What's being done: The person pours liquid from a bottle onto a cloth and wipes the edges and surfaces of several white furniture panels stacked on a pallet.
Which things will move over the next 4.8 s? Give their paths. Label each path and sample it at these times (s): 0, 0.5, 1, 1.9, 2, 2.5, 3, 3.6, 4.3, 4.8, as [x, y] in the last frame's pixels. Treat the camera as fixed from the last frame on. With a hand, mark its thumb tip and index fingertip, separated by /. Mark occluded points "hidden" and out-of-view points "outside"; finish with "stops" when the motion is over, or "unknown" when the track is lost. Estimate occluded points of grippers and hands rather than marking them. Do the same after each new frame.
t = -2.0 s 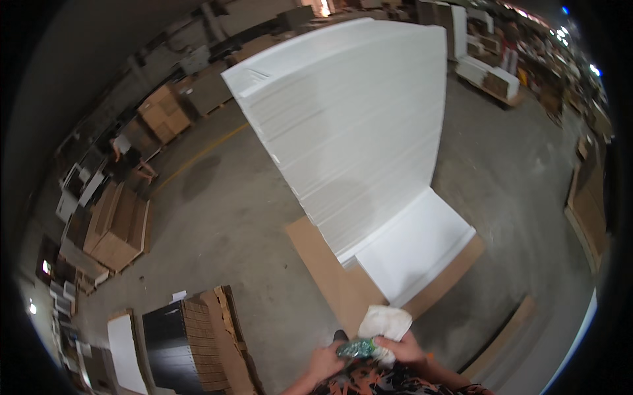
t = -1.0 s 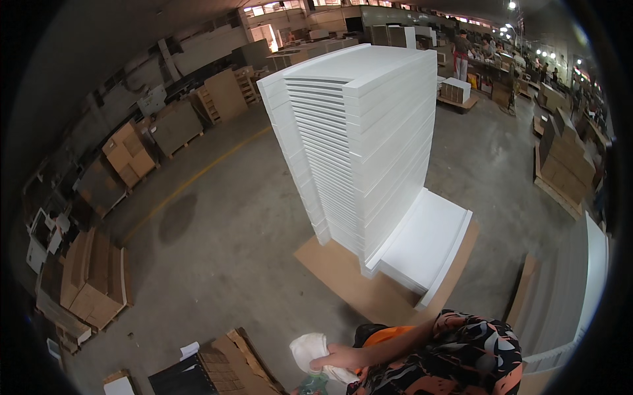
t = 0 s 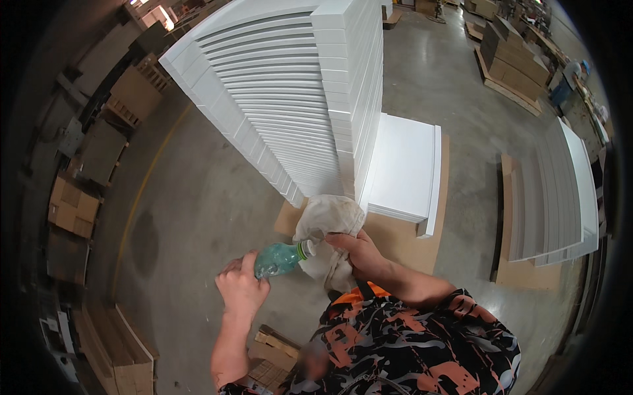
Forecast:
white cloth: [330, 235] [308, 245] [322, 232] [343, 89] [353, 135] [353, 139] [317, 105] [348, 148] [359, 205] [307, 266]
green plastic bottle: [276, 260] [245, 243] [256, 225] [285, 278] [282, 288] [291, 280] [299, 281] [293, 299] [292, 308] [275, 329]
left hand: [256, 273]/[256, 253] [224, 250]/[229, 235] [233, 231]/[238, 216] [286, 278]/[274, 267] [283, 288]/[270, 273] [292, 278]/[280, 265] [299, 283]/[289, 275] [295, 300]/[285, 295] [295, 310]/[282, 304] [276, 332]/[265, 323]
right hand: [330, 237]/[321, 223] [315, 233]/[301, 228] [329, 216]/[316, 213] [331, 105]/[342, 75] [332, 141]/[338, 116] [335, 154]/[339, 132] [326, 119]/[313, 102] [352, 157]/[338, 147] [368, 210]/[365, 202] [312, 262]/[307, 263]

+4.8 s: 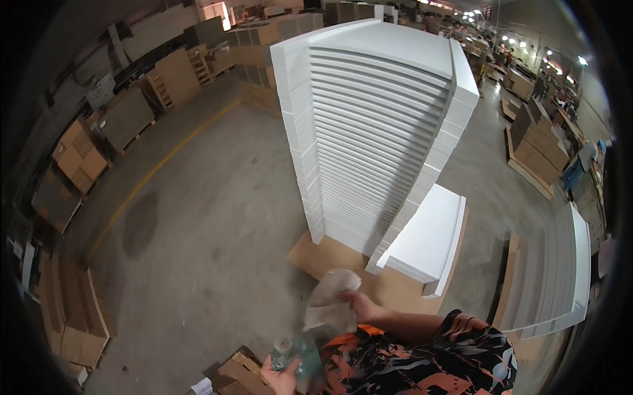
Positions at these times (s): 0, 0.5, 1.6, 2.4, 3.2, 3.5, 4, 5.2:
white cloth: [331, 301] [245, 299] [212, 213] [193, 221] [180, 194] [192, 157] [231, 162] [193, 233]
green plastic bottle: [296, 357] [256, 340] [198, 254] [180, 255] [167, 221] [179, 182] [210, 165] [179, 223]
left hand: [297, 361]/[286, 350] [252, 339]/[251, 331] [202, 250]/[202, 243] [182, 255]/[181, 250] [171, 217]/[172, 217] [184, 182]/[185, 181] [207, 165]/[216, 163] [197, 247]/[194, 253]
right hand: [339, 298]/[331, 298] [250, 310]/[242, 310] [196, 224]/[202, 215] [176, 230]/[183, 225] [167, 203]/[172, 202] [180, 165]/[186, 166] [223, 158]/[235, 162] [178, 231]/[193, 227]

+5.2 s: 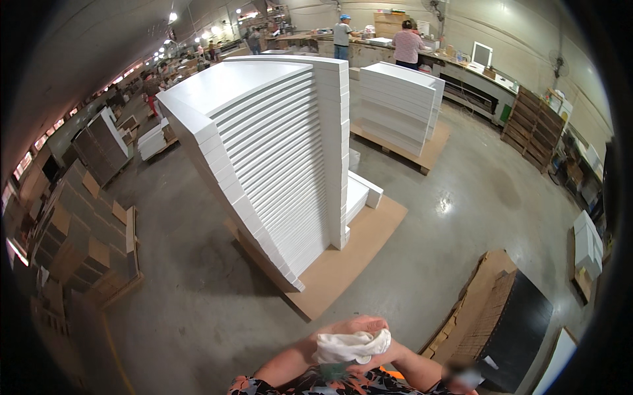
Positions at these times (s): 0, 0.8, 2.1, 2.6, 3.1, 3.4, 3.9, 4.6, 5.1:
white cloth: [352, 347] [364, 258] [383, 225] [383, 224] [379, 204] [377, 209] [368, 203] [357, 184] [360, 180]
green plastic bottle: [334, 371] [352, 277] [378, 243] [380, 242] [388, 222] [391, 227] [393, 226] [389, 166] [394, 141]
left hand: [384, 324]/[382, 337] [387, 221]/[383, 231] [400, 197]/[397, 205] [387, 191]/[391, 200] [366, 221]/[376, 221] [364, 215]/[381, 219] [365, 207]/[370, 212] [349, 180]/[360, 179] [346, 174]/[358, 171]
right hand: [348, 369]/[343, 349] [371, 273]/[360, 256] [392, 239]/[381, 228] [393, 237]/[379, 220] [379, 213]/[392, 185] [388, 235]/[394, 209] [393, 229]/[393, 213] [403, 168]/[384, 153] [390, 148]/[378, 140]

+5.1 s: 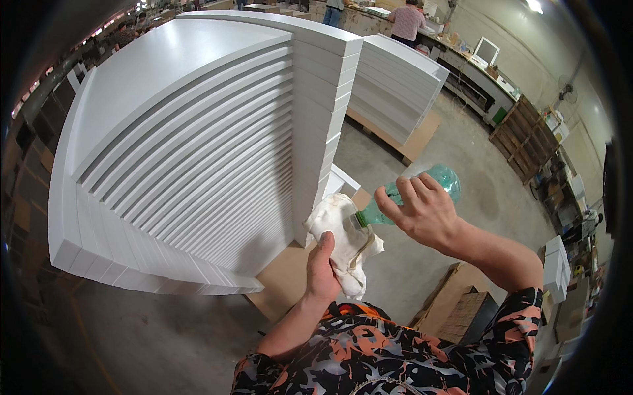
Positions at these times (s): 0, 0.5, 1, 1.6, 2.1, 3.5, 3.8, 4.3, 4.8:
white cloth: [344, 240] [348, 240] [287, 151] [298, 96] [298, 95] [365, 256] [365, 251] [367, 247] hidden
green plastic bottle: [410, 196] [412, 192] [402, 277] [412, 283] [409, 281] [409, 263] [409, 243] [426, 222] [428, 221]
left hand: [325, 233]/[342, 219] [325, 231]/[342, 219] [305, 165]/[309, 153] [327, 121]/[319, 107] [330, 118]/[318, 105] [358, 247]/[370, 249] [355, 242]/[369, 237] [347, 236]/[363, 227] unknown
right hand: [400, 204]/[386, 190] [401, 201]/[389, 186] [399, 279]/[407, 262] [409, 281]/[418, 267] [407, 280]/[415, 267] [415, 266]/[417, 246] [423, 250]/[415, 226] [421, 224]/[412, 210] [420, 223]/[413, 209]

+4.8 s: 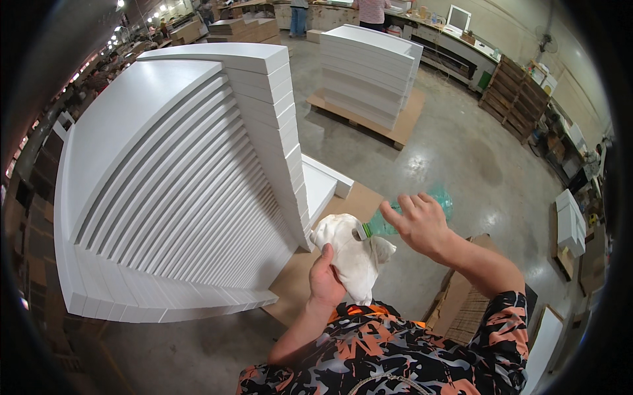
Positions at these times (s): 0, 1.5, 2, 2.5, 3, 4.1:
white cloth: hidden [261, 160] [334, 262] [342, 262] [350, 262] [359, 262]
green plastic bottle: [408, 214] [406, 274] [400, 278] [392, 290] [384, 287] [422, 231]
right hand: [400, 218]/[390, 205] [403, 276]/[409, 258] [398, 278]/[406, 262] [390, 291]/[392, 277] [383, 291]/[386, 274] [432, 232]/[422, 217]

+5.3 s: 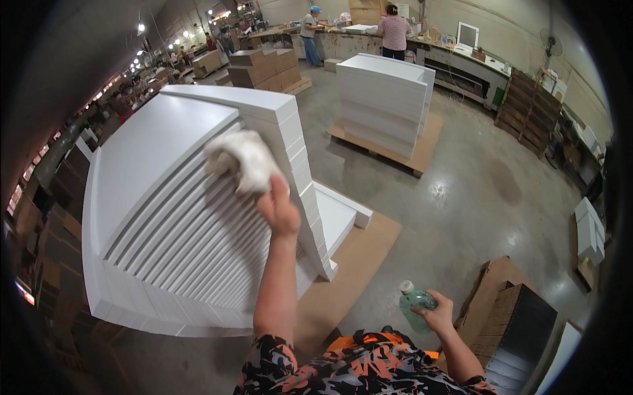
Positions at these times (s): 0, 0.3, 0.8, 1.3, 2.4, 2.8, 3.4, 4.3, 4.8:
white cloth: [244, 161] [271, 190] [278, 182] [276, 184] [319, 286] [326, 311] [335, 320] [346, 302] [330, 293]
green plastic bottle: [417, 307] [424, 302] [413, 297] [413, 301] [406, 310] [389, 313] [394, 320] [405, 294] [379, 265]
left hand: [279, 182]/[270, 167] [304, 192]/[288, 176] [304, 177]/[292, 165] [307, 179]/[294, 167] [302, 281]/[311, 281] [311, 307]/[321, 305] [326, 312]/[333, 313] [324, 297]/[339, 290] [314, 292]/[330, 278]
right hand: [414, 310]/[424, 294] [421, 304]/[430, 293] [408, 299]/[415, 289] [410, 304]/[418, 293] [402, 312]/[409, 301] [383, 316]/[390, 301] [388, 323]/[397, 309] [416, 298]/[410, 280] [393, 264]/[373, 250]

